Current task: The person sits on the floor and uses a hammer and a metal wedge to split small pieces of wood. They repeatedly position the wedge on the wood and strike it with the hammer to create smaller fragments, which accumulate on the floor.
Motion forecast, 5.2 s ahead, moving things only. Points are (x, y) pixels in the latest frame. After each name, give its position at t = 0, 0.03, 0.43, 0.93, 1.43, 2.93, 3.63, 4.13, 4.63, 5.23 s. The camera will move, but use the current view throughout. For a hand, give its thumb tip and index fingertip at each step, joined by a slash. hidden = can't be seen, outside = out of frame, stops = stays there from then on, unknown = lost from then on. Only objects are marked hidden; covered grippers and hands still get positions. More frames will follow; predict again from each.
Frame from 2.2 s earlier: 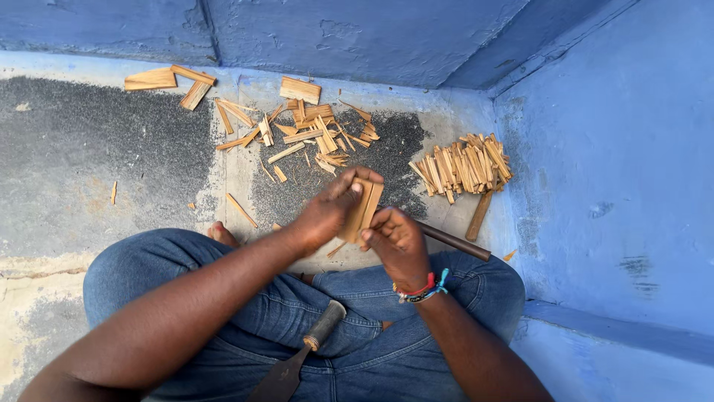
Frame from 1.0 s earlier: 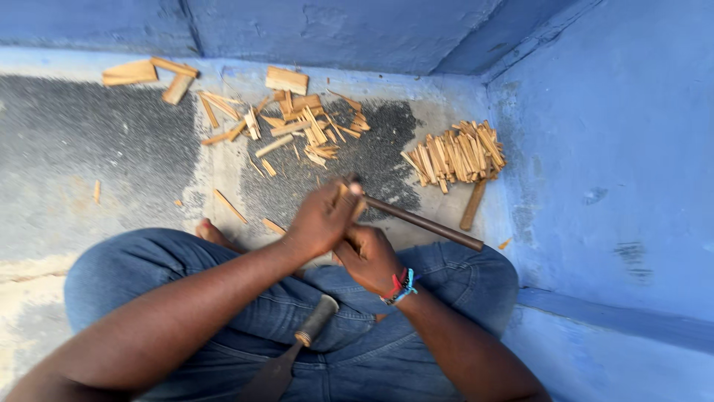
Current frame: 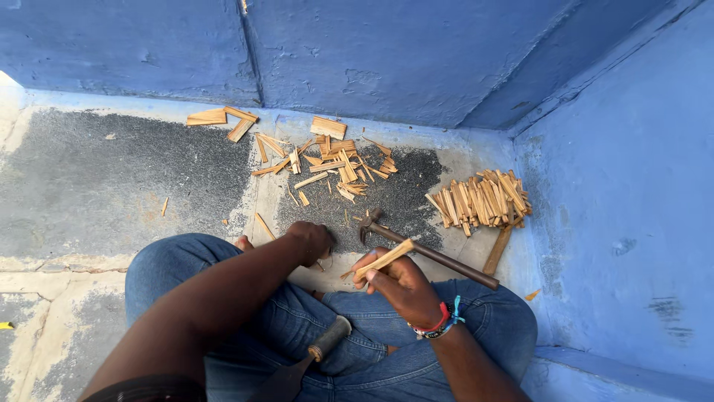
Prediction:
bunch of split wood strips: (383, 259) (382, 259) (396, 241) (353, 236) (351, 207) (506, 267) (503, 276) (501, 284) stops
square grained wood block: (341, 147) (341, 147) (341, 147) (341, 147) (341, 147) (341, 147) (341, 147) hidden hidden (334, 167)
loose pile of wood scraps: (331, 168) (331, 168) (331, 168) (331, 168) (331, 168) (331, 168) (331, 168) (322, 168) (319, 170) (280, 158)
left hand: (314, 258)/(323, 249) (314, 257)/(321, 250) (350, 237)/(346, 228) (379, 232)/(377, 240) (374, 222)/(367, 217) (361, 242)/(357, 211) (331, 235)/(336, 206) (317, 197)/(309, 181) (310, 187)/(308, 167) (325, 163)/(325, 172)
right hand: (368, 273)/(356, 271) (368, 272)/(356, 270) (377, 251)/(370, 251) (354, 258)/(365, 262) (389, 222)/(356, 219) (496, 279)/(504, 276) (417, 164)/(419, 147) (361, 178)/(348, 157) (355, 171)/(351, 164) (353, 177)/(350, 163)

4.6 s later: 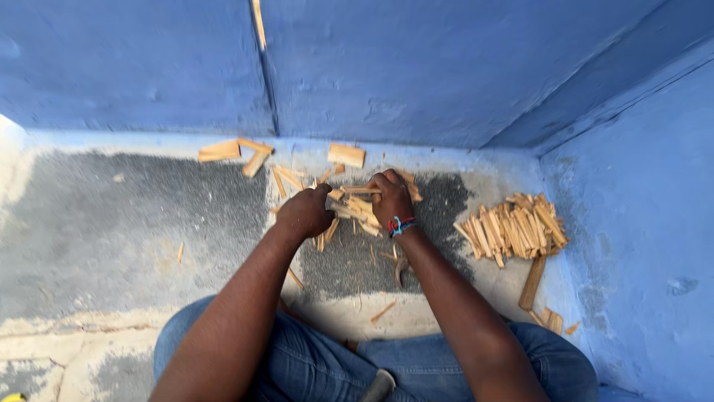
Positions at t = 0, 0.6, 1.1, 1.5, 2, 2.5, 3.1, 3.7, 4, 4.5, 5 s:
square grained wood block: hidden (360, 197) (369, 210) (413, 204) (431, 189) (363, 213) (334, 286) (350, 222) (358, 194) (401, 161) (333, 154)
loose pile of wood scraps: (351, 208) (327, 218) (327, 218) (327, 218) (327, 218) (313, 228) (316, 223) (317, 232) (319, 239) (319, 239) (291, 206)
left hand: (332, 216)/(328, 194) (350, 192)/(349, 201) (352, 200)/(359, 218) (345, 220)/(337, 221) (337, 211)/(328, 206) (322, 204)/(314, 200) (320, 203)/(311, 194) (320, 193)/(317, 184) (324, 198)/(321, 186) (372, 268)/(372, 260) (371, 273)/(377, 265)
right hand: (378, 196)/(374, 188) (384, 209)/(378, 192) (384, 217)/(380, 215) (422, 198)/(421, 189) (430, 197)/(435, 189) (372, 217)/(368, 201) (341, 275)/(334, 273) (288, 268)/(287, 252) (368, 194)/(366, 192) (399, 160)/(406, 154) (340, 156)/(338, 145)

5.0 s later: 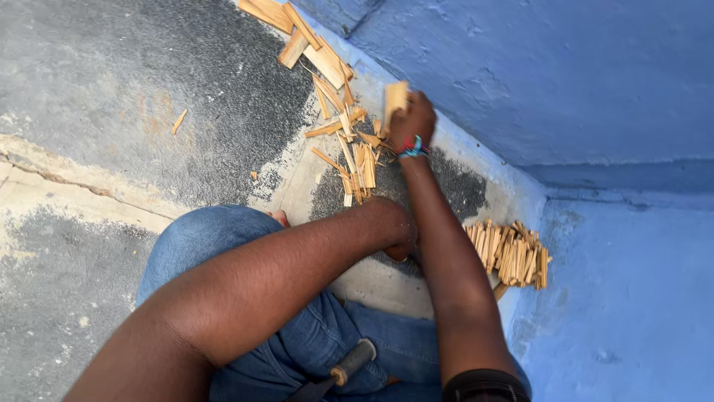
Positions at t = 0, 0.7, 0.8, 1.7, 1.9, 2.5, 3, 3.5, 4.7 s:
square grained wood block: (395, 103) (397, 145) (408, 187) (341, 171) (326, 167) (298, 177) (334, 129) hidden (425, 218)
loose pile of wood scraps: (353, 145) (339, 128) (321, 124) (321, 124) (323, 115) (320, 88) (322, 87) (333, 89) (333, 89)
left hand: (390, 254)/(393, 246) (381, 207)/(382, 192) (385, 190)/(382, 176) (411, 105)/(412, 97) (445, 140)/(447, 133) (454, 151)/(456, 139) (447, 143)/(450, 136) (420, 116)/(430, 108) (408, 215)/(414, 202)
right hand: (400, 109)/(406, 97) (407, 152)/(408, 139) (411, 178)/(403, 171) (349, 198)/(340, 190) (340, 174)/(333, 166) (314, 176)/(312, 165) (350, 131)/(350, 119) (381, 117)/(385, 109) (426, 242)/(425, 226)

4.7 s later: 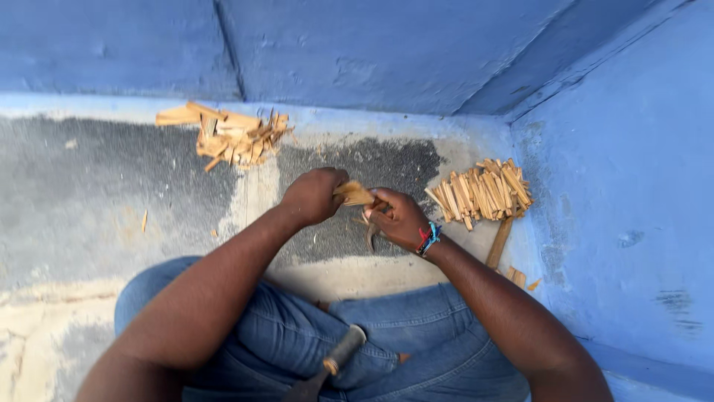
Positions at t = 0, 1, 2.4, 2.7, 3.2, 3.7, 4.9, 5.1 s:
wide metal chisel: (325, 372) hidden (424, 208) (434, 195) (415, 199) (417, 195) (393, 205) (391, 205)
square grained wood block: (355, 194) (329, 150) (357, 171) (388, 200) (376, 266) (366, 261) (348, 245) (342, 244)
left hand: (343, 201)/(342, 188) (331, 157)/(319, 147) (351, 173)/(347, 152) (383, 201)/(381, 177) (390, 255)/(402, 226) (351, 265)/(374, 234) (332, 250)/(331, 239) (323, 250)/(339, 236)
right hand: (366, 213)/(361, 201) (350, 332)/(333, 310) (401, 231)/(400, 228) (407, 213)/(412, 208) (395, 215)/(397, 215) (402, 206)/(397, 206) (381, 226)/(373, 221) (382, 222)/(375, 218)

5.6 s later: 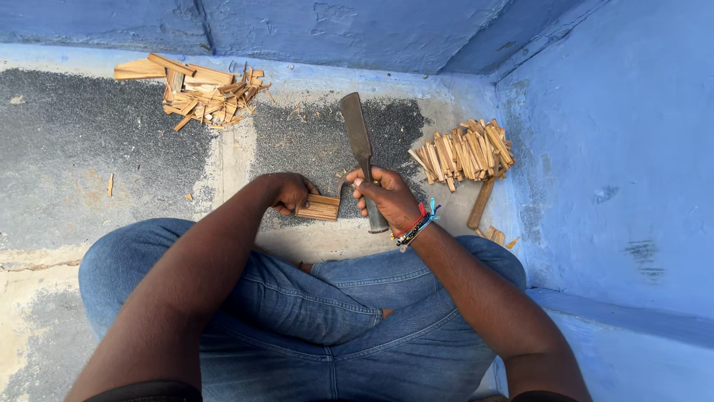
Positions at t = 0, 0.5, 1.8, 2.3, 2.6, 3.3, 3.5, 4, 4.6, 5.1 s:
wide metal chisel: (365, 165) (364, 165) (359, 184) (352, 183) (348, 188) (345, 188) (344, 191) (342, 195) (345, 194) (377, 191)
square grained wood block: (319, 208) (342, 192) (297, 100) (301, 112) (301, 116) (299, 113) (300, 117) (304, 118) (308, 113) (336, 153)
left hand: (308, 206)/(320, 200) (332, 186)/(334, 185) (305, 112)/(302, 95) (323, 127)/(304, 106) (331, 131)/(302, 112) (324, 120)/(303, 109) (331, 132)/(300, 113) (315, 133)/(300, 111) (320, 130)/(297, 106) (325, 167)/(335, 133)
right hand: (357, 182)/(349, 180) (355, 186)/(347, 182) (353, 200)/(351, 173) (350, 203)/(341, 158) (350, 206)/(336, 161) (346, 206)/(334, 163) (346, 206)/(332, 162) (345, 211)/(336, 165) (343, 204)/(341, 158) (382, 157)/(388, 138)

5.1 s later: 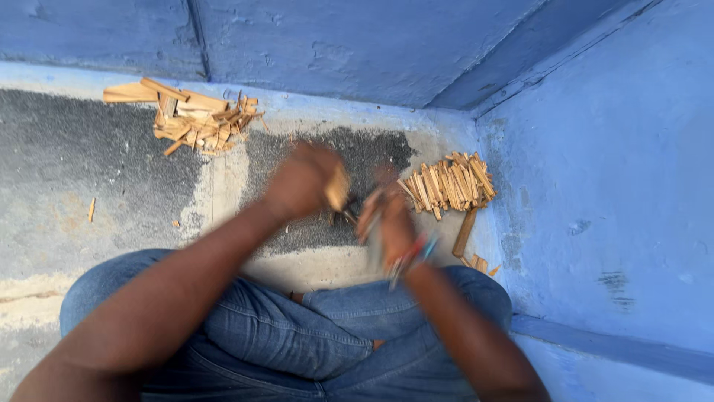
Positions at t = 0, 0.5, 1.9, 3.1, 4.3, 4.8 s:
wide metal chisel: (374, 223) (394, 212) (354, 223) (343, 207) (340, 207) (337, 206)
square grained wood block: (337, 188) (305, 171) (312, 218) stops
left hand: (326, 200)/(337, 169) (304, 182)/(307, 175) (303, 216)/(312, 216) (309, 214)/(316, 216) (306, 221)/(314, 222) (310, 223)/(315, 221)
right hand: (379, 192)/(385, 175) (390, 194)/(392, 165) (342, 236)/(341, 220) (335, 215)/(333, 200) (332, 215)/(330, 200) (329, 213)/(327, 200)

